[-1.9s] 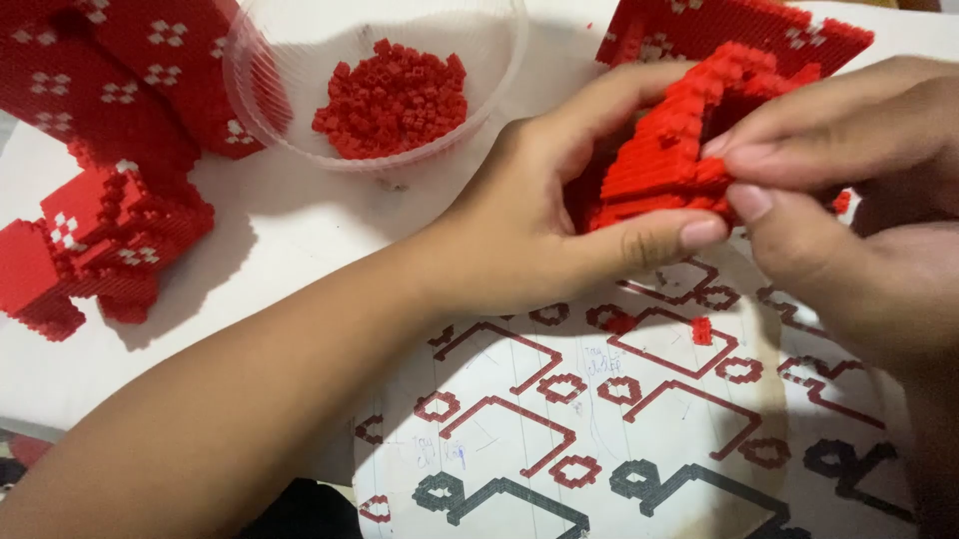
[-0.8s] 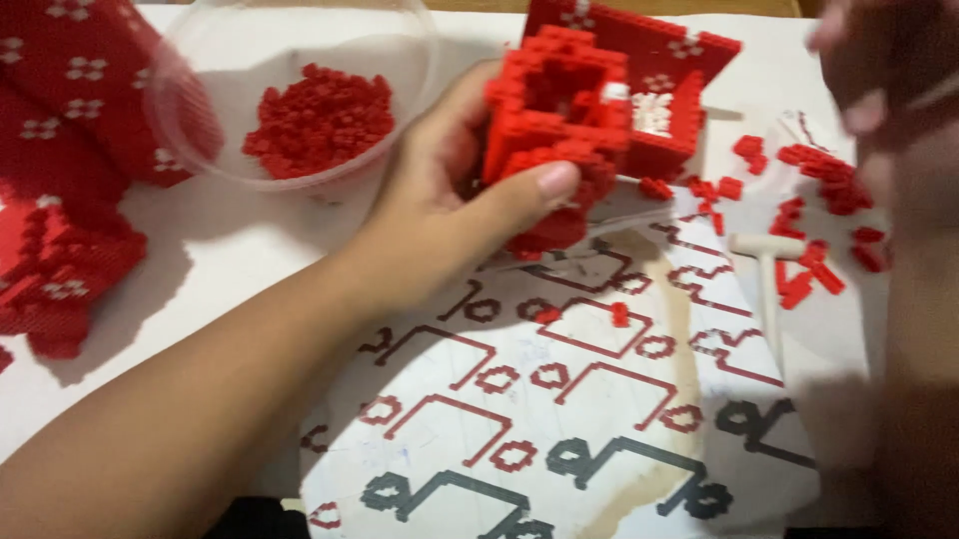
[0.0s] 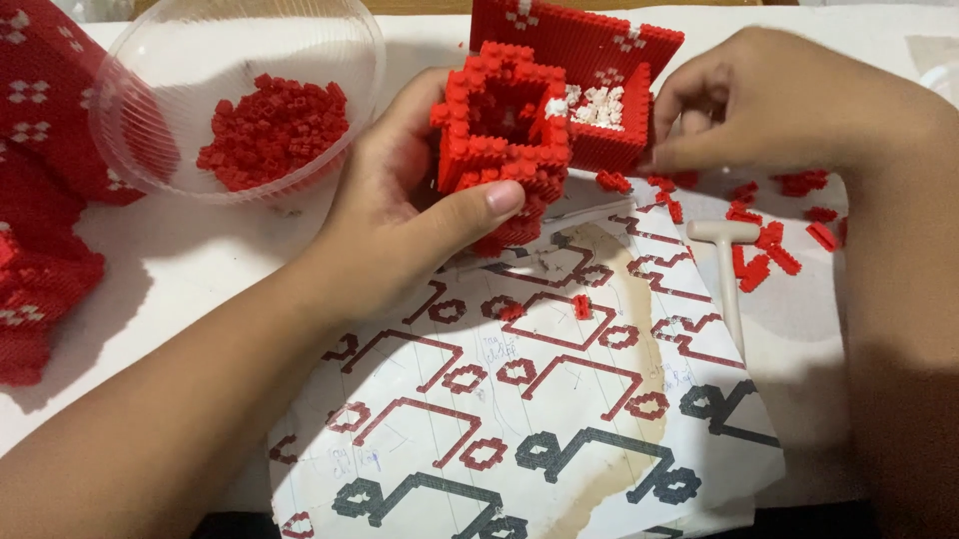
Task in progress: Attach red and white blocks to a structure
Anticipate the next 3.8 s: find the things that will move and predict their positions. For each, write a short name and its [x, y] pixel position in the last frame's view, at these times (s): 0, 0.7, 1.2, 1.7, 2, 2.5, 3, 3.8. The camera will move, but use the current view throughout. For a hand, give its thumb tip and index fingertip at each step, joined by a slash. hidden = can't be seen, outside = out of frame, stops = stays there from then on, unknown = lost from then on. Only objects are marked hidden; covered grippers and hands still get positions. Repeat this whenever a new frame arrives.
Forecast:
hollow red block structure with white flower marks: [502, 138] [487, 126] [491, 118] [504, 120] [506, 122] [487, 137] [483, 131] [487, 116]
small long red block: [844, 232] [844, 232] [844, 232] [844, 232] [844, 232] hidden hidden [467, 115]
left hand: [512, 188]/[514, 94] [500, 177]/[502, 75] [501, 162]/[513, 76] [509, 160]/[517, 72] [510, 157]/[520, 81] [492, 166]/[503, 89] [488, 149]/[501, 87] [500, 174]/[502, 68]
right hand: [657, 169]/[669, 166] outside outside/[755, 2] outside/[723, 29] outside [796, 207]/[801, 207] [819, 220]/[798, 214] [525, 135]/[550, 127]

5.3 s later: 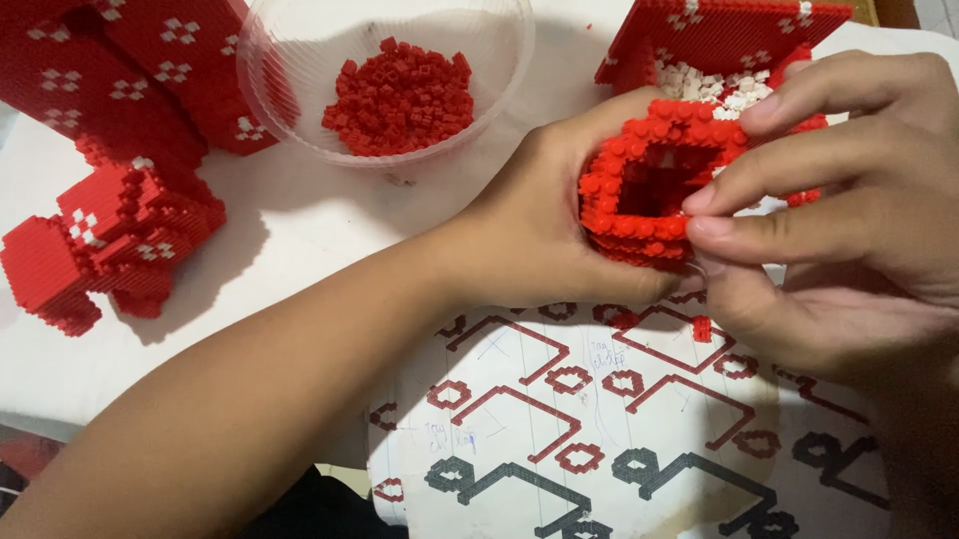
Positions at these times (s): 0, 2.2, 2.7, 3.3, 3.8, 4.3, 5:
hollow red block structure with white flower marks: [659, 183] [660, 187] [664, 190] [654, 161] [654, 178] [649, 191] [647, 193]
left hand: [678, 276]/[717, 140] [693, 276]/[725, 148] [693, 283]/[723, 164] [715, 271]/[701, 92] [718, 244]/[725, 153] [712, 242]/[714, 177] [702, 175]/[726, 165]

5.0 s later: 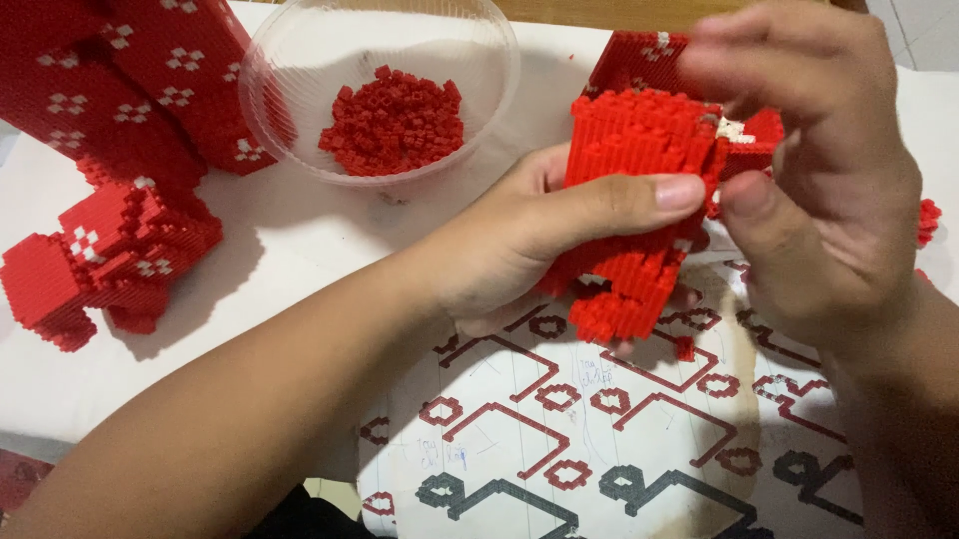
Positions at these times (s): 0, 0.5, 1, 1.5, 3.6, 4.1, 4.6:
hollow red block structure with white flower marks: [637, 210] [728, 161] [722, 150] [717, 210] [651, 271] stops
left hand: [686, 195]/[710, 185] [647, 137]/[704, 144] [667, 172]/[679, 151] [667, 323]/[705, 137] [663, 372]/[660, 288] [666, 373]/[662, 295] [670, 373]/[702, 265]
right hand: [752, 183]/[706, 64] [739, 208]/[784, 44] [685, 196]/[783, 55] [840, 340]/outside unknown

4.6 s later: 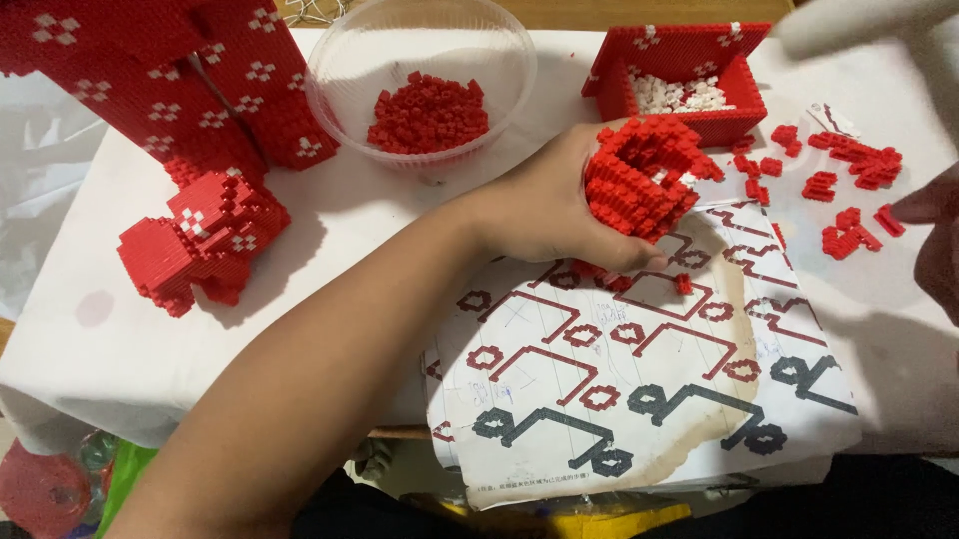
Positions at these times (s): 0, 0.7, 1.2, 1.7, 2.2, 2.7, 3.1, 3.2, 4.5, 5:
small white plastic mallet: [877, 21] [904, 40] [916, 48] [798, 85] [731, 187] [736, 142] [874, 21] [788, 162] hidden hidden
left hand: [658, 264]/[674, 179] [631, 160]/[696, 146] [622, 160]/[681, 147] [631, 162]/[702, 145] [625, 161]/[713, 129] [627, 161]/[685, 146] [624, 152]/[689, 141] [608, 125]/[683, 111] [593, 81]/[654, 97] [603, 85]/[661, 101]

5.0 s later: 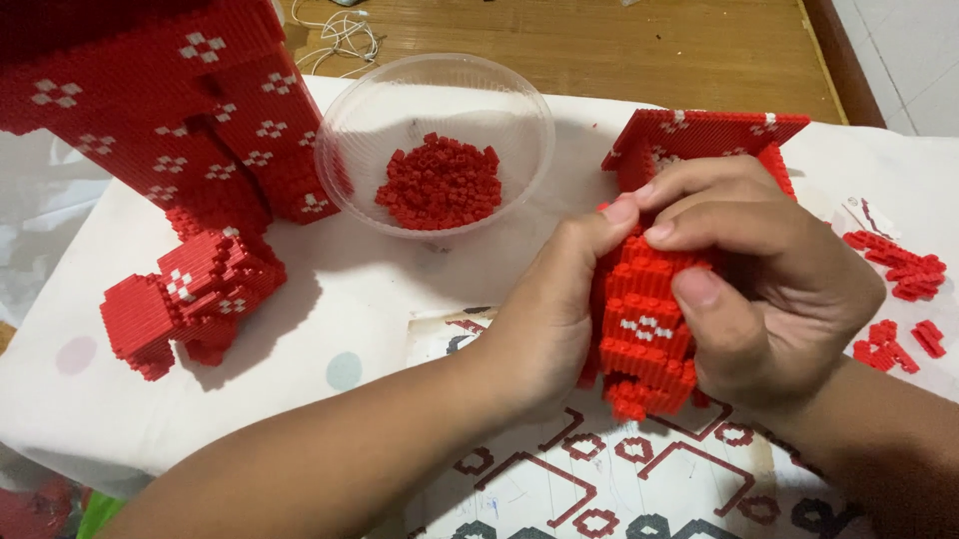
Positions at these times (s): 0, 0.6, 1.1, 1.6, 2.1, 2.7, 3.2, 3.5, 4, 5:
hollow red block structure with white flower marks: [644, 314] [669, 228] [639, 305] [654, 314] [666, 378] [705, 318] [696, 255] [652, 260] [687, 230] [680, 225]
left hand: [627, 202]/[689, 223] [670, 272]/[678, 167] [637, 417]/[665, 219] [675, 454]/[696, 245] [664, 502]/[669, 231] [676, 456]/[749, 268] [678, 330]/[675, 184] [592, 183]/[699, 241] [667, 254]/[618, 189] [693, 352]/[612, 66]
right hand: [685, 262]/[663, 237] [850, 241]/[801, 111] [754, 360]/[738, 225] [702, 455]/[680, 189] [672, 489]/[656, 242] [696, 443]/[719, 237] [749, 332]/[649, 219] [718, 312]/[649, 235] [721, 317]/[845, 109] [624, 356]/[747, 200]

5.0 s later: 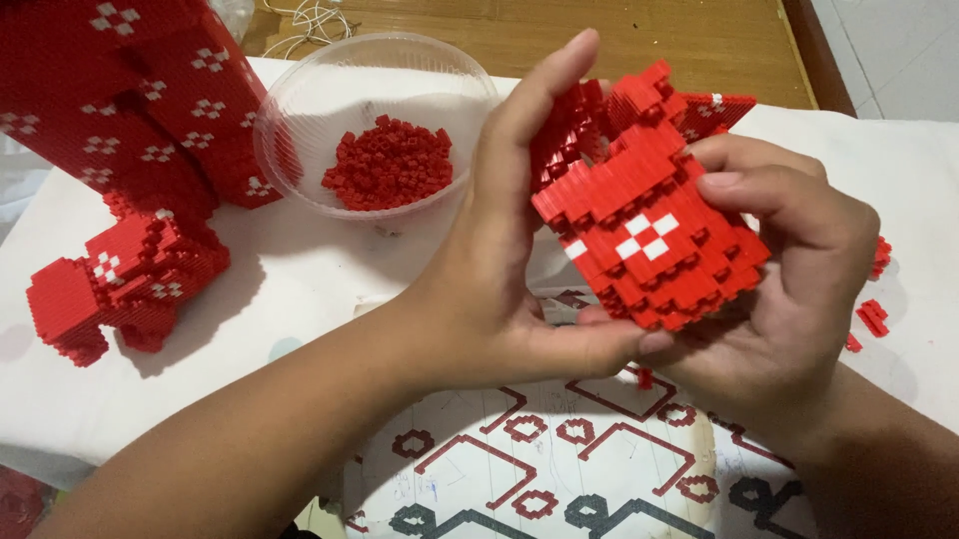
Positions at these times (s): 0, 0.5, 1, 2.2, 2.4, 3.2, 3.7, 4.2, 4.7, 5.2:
hollow red block structure with white flower marks: [647, 210] [671, 219] [681, 189] [691, 184] [657, 182] [615, 214] [608, 231] [614, 243] [609, 240] [618, 236]
left hand: [658, 335]/[575, 47] [613, 325]/[594, 80] [616, 229]/[581, 58] [610, 201]/[605, 92] [646, 263]/[557, 55] [619, 347]/[603, 145] [629, 383]/[603, 161] [640, 391]/[611, 181] [635, 392]/[610, 186] [634, 383]/[618, 170]
right hand: [595, 342]/[714, 185] [622, 326]/[739, 190] [672, 279]/[745, 144] [693, 241]/[731, 135] [628, 267]/[715, 119] [665, 336]/[679, 205] [661, 375]/[677, 233] [670, 371]/[690, 257] [653, 376]/[685, 258] [678, 380]/[690, 251]

